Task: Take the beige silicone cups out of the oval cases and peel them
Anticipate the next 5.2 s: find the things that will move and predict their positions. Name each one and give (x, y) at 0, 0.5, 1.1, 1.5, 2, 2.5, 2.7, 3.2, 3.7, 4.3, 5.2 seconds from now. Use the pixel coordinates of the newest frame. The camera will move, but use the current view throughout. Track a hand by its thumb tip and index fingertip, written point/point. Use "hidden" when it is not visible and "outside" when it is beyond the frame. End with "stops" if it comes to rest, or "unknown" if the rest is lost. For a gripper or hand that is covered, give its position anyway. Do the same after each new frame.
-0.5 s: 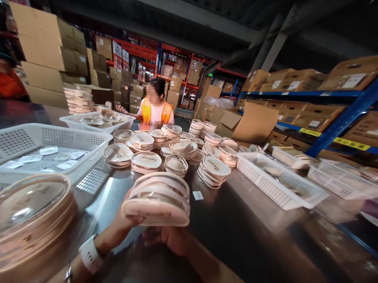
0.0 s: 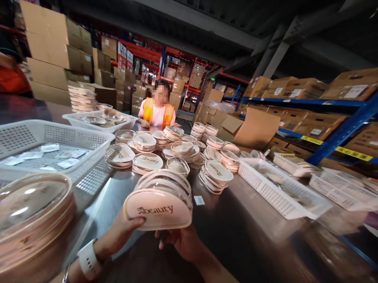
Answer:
clear oval case with pink trim: (159, 201) (159, 211) (164, 209) (47, 176) (22, 192) stops
clear oval case with pink trim: (178, 167) (178, 167) (178, 167) (178, 167) (178, 170) (158, 210) (159, 205) (155, 207) (160, 219) (155, 209) (157, 212)
left hand: (146, 215)/(150, 191) (143, 215)/(139, 194) (147, 224)/(166, 215) outside/(28, 185) (94, 239)/(127, 216) (143, 214)/(145, 185) (143, 217)/(153, 203) (140, 226)/(157, 214) (141, 222)/(138, 211) (142, 216)/(146, 215) (140, 210)/(136, 210)
right hand: (177, 213)/(162, 218) (189, 201)/(191, 216) (163, 228)/(163, 245) (170, 221)/(167, 233) (172, 182)/(172, 171) (187, 191)/(180, 189) (182, 200)/(180, 199) (179, 206)/(174, 210) (185, 198)/(179, 201) (177, 206)/(175, 212) unknown

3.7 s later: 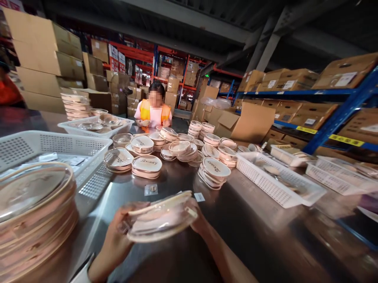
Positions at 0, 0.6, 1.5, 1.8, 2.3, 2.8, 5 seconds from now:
clear oval case with pink trim: (161, 218) (155, 209) (157, 212) (156, 215) (160, 225) (159, 226) hidden
white paper packet: (153, 207) (150, 206) hidden hidden hidden hidden (194, 233)
left hand: (143, 222)/(139, 212) (144, 216)/(148, 215) (141, 210)/(138, 211) (145, 214)/(138, 204) (151, 216)/(152, 208) (151, 215)/(150, 206) (156, 231)/(158, 209)
right hand: (184, 196)/(179, 199) (178, 204)/(176, 210) unknown

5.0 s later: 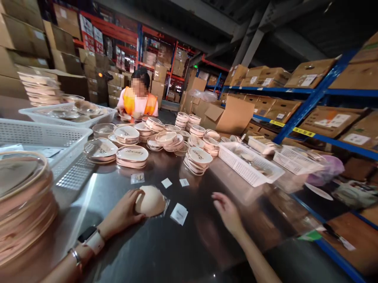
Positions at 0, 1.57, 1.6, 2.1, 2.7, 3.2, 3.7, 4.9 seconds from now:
beige silicone cup with black label: (150, 203) (144, 210) (144, 210) (142, 206) (143, 207) (142, 208) (116, 187) (104, 194)
plain beige silicone cup: (150, 199) (141, 179) (141, 179) (141, 179) (141, 179) (141, 179) (145, 189) (150, 212)
left hand: (143, 212)/(145, 194) (145, 215)/(143, 207) (145, 215)/(143, 208) (144, 210)/(144, 203) (144, 210)/(149, 198) (145, 214)/(147, 203) (132, 198)/(130, 192) (138, 215)/(142, 201)
right hand: (199, 202)/(199, 191) (152, 228)/(153, 230) (150, 228)/(153, 230) (155, 215)/(150, 215) (157, 219)/(151, 219) (164, 204)/(163, 192) (156, 195)/(155, 182) (167, 189)/(166, 187)

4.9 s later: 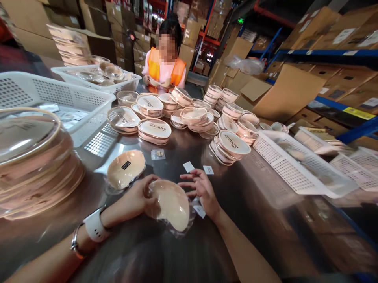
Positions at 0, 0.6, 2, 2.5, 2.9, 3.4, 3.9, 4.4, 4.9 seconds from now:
plain beige silicone cup: (170, 204) (164, 217) (170, 261) (166, 273) (158, 220) (161, 193) (163, 201) (163, 203) (164, 199)
left hand: (157, 200)/(162, 185) (162, 194)/(165, 185) (170, 215)/(169, 200) (169, 203)/(164, 210) (161, 183)/(156, 192) (162, 192)/(162, 187) (159, 196)/(163, 199) (160, 195)/(158, 200) (159, 189)/(159, 186)
right hand: (193, 182)/(190, 176) (170, 198)/(168, 195) (224, 249)/(232, 222) (179, 203)/(176, 202) (179, 183)/(177, 190) (177, 185)/(176, 195) (176, 201)/(172, 199) (176, 200)/(172, 201) (176, 188)/(174, 189)

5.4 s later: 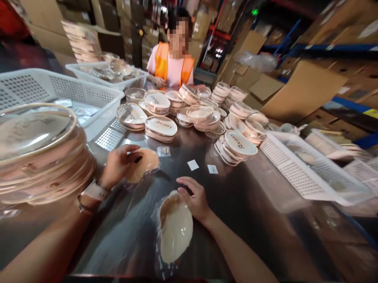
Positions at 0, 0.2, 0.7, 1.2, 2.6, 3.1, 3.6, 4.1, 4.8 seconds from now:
beige silicone cup with black label: (142, 164) (154, 171) (158, 211) (157, 212) (156, 220) (143, 208) (142, 229) (144, 236) (169, 228)
plain beige silicone cup: (175, 228) (175, 228) (175, 228) (175, 228) (175, 228) (170, 226) (174, 219) (177, 222) (190, 210)
left hand: (138, 154)/(138, 151) (135, 173)/(136, 172) (158, 185)/(167, 175) (160, 189)/(164, 190) (157, 194)/(164, 188) (155, 180)/(157, 174) (165, 202)/(165, 205) (168, 205)/(170, 210) (172, 203)/(174, 204)
right hand: (179, 187)/(176, 184) (178, 198)/(179, 179) (174, 205)/(173, 190) (175, 201)/(173, 191) (175, 200)/(167, 193) (175, 203)/(174, 196) (177, 198)/(172, 201) (175, 198)/(173, 192) (179, 192)/(177, 195)

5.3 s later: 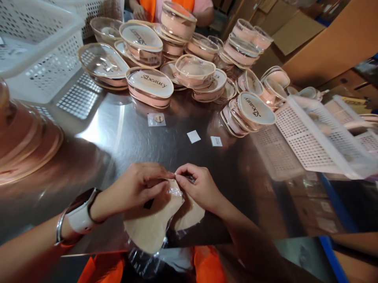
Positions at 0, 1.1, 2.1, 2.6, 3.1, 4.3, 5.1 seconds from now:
beige silicone cup with black label: (152, 217) (159, 217) (123, 242) (152, 242) (157, 245) hidden outside
plain beige silicone cup: (190, 211) (191, 207) (199, 211) (207, 209) (207, 209) (207, 209) (201, 213)
left hand: (166, 183)/(175, 181) (164, 176)/(168, 180) (149, 205)/(151, 214) (166, 198)/(163, 204) (165, 209)/(174, 201) unknown
right hand: (176, 176)/(173, 179) (177, 175)/(175, 178) (179, 184)/(177, 190) (167, 200)/(167, 198) (173, 201)/(180, 211) unknown

